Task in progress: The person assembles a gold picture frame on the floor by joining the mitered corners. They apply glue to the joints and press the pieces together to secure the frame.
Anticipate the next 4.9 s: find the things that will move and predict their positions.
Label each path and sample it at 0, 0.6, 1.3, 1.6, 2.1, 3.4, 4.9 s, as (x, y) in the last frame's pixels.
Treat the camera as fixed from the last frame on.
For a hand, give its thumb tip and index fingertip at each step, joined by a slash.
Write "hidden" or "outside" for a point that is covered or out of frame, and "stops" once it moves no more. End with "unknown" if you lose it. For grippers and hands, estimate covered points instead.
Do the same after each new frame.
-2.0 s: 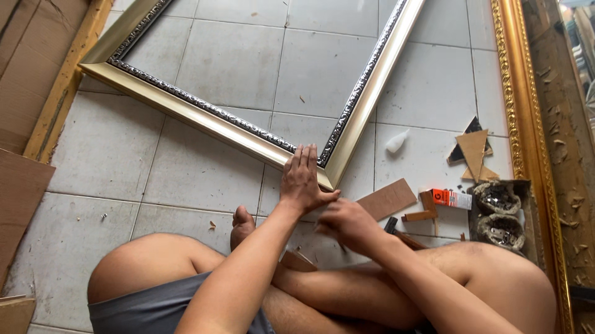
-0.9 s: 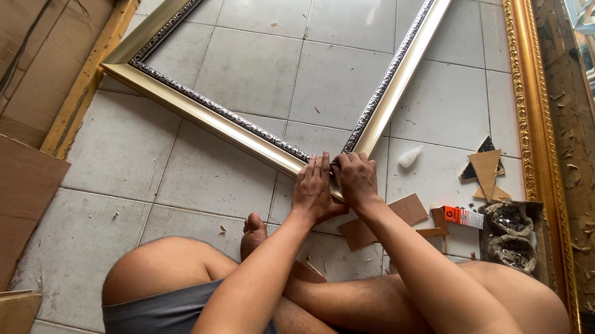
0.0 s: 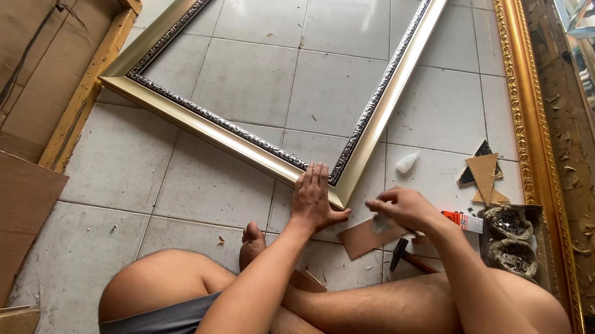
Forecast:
gold picture frame with ornate silver inner trim: (218, 135) (230, 134) (232, 133) stops
small dirty gray rag: (380, 224) (375, 239) stops
left hand: (350, 215)/(325, 166) (323, 210)/(324, 168) (331, 214)/(327, 170) (331, 213)/(327, 170) (333, 213)/(328, 170) (344, 214)/(331, 170) (344, 214)/(329, 170)
right hand: (367, 205)/(371, 214) (350, 170)/(361, 192) (353, 170)/(361, 192) stops

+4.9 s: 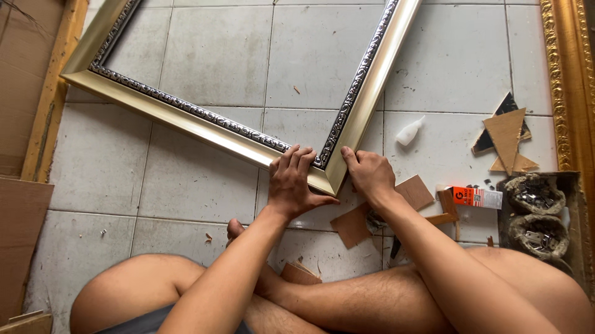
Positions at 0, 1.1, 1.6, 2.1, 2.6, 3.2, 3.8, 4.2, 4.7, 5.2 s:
gold picture frame with ornate silver inner trim: (197, 128) (180, 139) (180, 139) (195, 129) (194, 131) stops
small white glue bottle: (408, 133) (397, 198) (386, 174) (389, 171) (368, 193) (354, 211) (351, 210) stops
left hand: (336, 202)/(315, 154) (313, 250)/(316, 205) (320, 219)/(345, 182) (334, 202)/(347, 179) (342, 198)/(349, 177) (343, 182)/(339, 175) stops
right hand: (346, 146)/(354, 174) (382, 197)/(397, 193) (370, 173)/(382, 169) (374, 169)/(384, 169) (361, 203)/(369, 191) (348, 219)/(362, 216) (347, 219)/(358, 215) stops

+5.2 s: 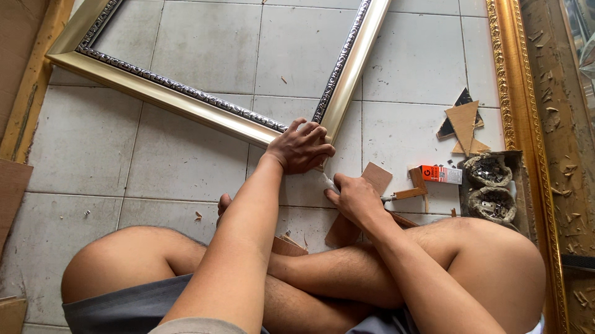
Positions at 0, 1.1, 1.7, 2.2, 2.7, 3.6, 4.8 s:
small white glue bottle: (331, 185) (332, 185) (332, 184) (332, 183) (332, 184) (355, 164) (361, 144)
small dirty gray rag: (357, 205) (357, 205) (357, 205) (357, 205) (357, 205) (357, 205) (325, 169)
right hand: (328, 193)/(337, 189) (329, 191)/(337, 189) (329, 189)/(336, 187) (329, 189)/(337, 187) (330, 189)/(337, 187) (353, 171)/(357, 166) (328, 170)/(329, 170)

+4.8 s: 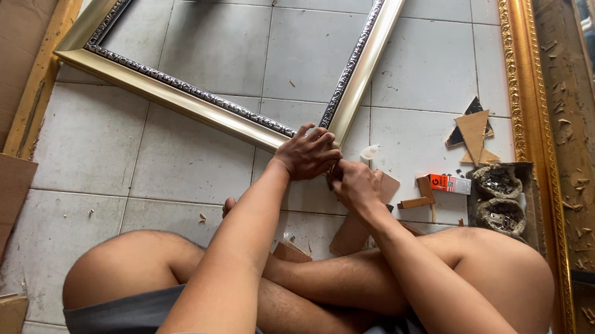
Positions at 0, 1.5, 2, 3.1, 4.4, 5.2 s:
small dirty gray rag: (333, 176) hidden hidden (353, 195) stops
left hand: (334, 161)/(333, 155) (329, 153)/(321, 155) (320, 178)/(316, 140) (296, 164)/(248, 114) (303, 170)/(277, 126) (305, 164)/(265, 114)
right hand: (335, 176)/(336, 177) (354, 184)/(349, 181) (348, 181)/(334, 170) (331, 153)/(339, 164) (330, 155)/(339, 168) (345, 158)/(324, 128)

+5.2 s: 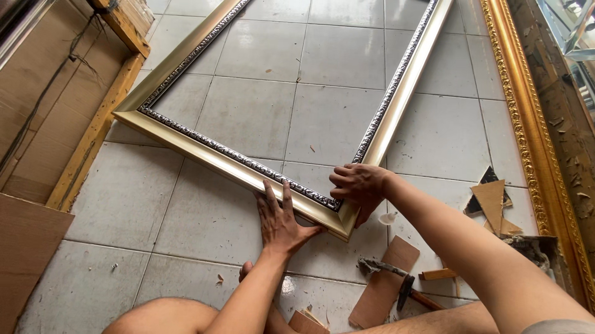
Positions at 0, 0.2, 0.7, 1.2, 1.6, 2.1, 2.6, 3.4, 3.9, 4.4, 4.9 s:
gold picture frame with ornate silver inner trim: (228, 169) (229, 169) (233, 162) (234, 160) (233, 159) (236, 159) (231, 161) stops
small white glue bottle: (387, 219) (387, 219) (387, 219) (387, 219) (387, 219) (387, 219) (387, 219) (387, 219) (387, 219) (387, 219) (376, 227)
left hand: (323, 228)/(287, 179) (323, 228)/(288, 179) (324, 226)/(291, 176) (324, 226)/(297, 177) (335, 236)/(327, 192) (340, 235)/(327, 193) (337, 234)/(324, 193) (340, 223)/(326, 185) (340, 226)/(352, 189) (348, 227)/(355, 211) (349, 226)/(353, 211)
right hand: (363, 223)/(342, 193) (363, 223)/(342, 193) (364, 223)/(343, 194) (359, 224)/(342, 192) (357, 223)/(342, 192) (356, 225)/(345, 193) (354, 224)/(343, 192) (359, 213)/(342, 182) (409, 192)/(410, 167) (390, 232)/(399, 208) (374, 237)/(383, 235)

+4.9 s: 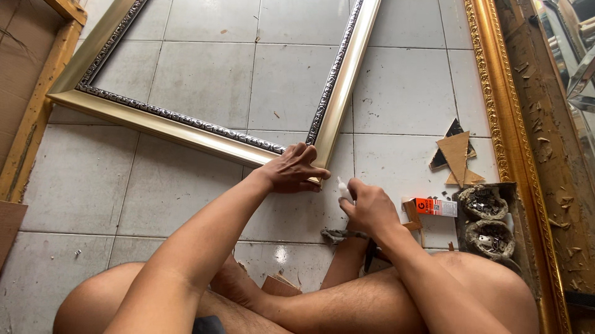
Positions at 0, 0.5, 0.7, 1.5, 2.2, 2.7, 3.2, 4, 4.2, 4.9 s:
small white glue bottle: (344, 191) (331, 203) (331, 203) (330, 203) (329, 202) (351, 186) (374, 165) stops
small dirty gray rag: (337, 235) (337, 235) (337, 235) (337, 235) (337, 235) (337, 235) (337, 235) (325, 194) (327, 197) (326, 199)
right hand: (342, 201)/(352, 198) (331, 212)/(335, 209) (330, 212)/(336, 210) (329, 210)/(335, 212) (329, 210)/(334, 212) (353, 192)/(355, 190) (393, 179)/(405, 166) (326, 192)/(329, 185) (330, 201)/(329, 189) (341, 200)/(330, 201)

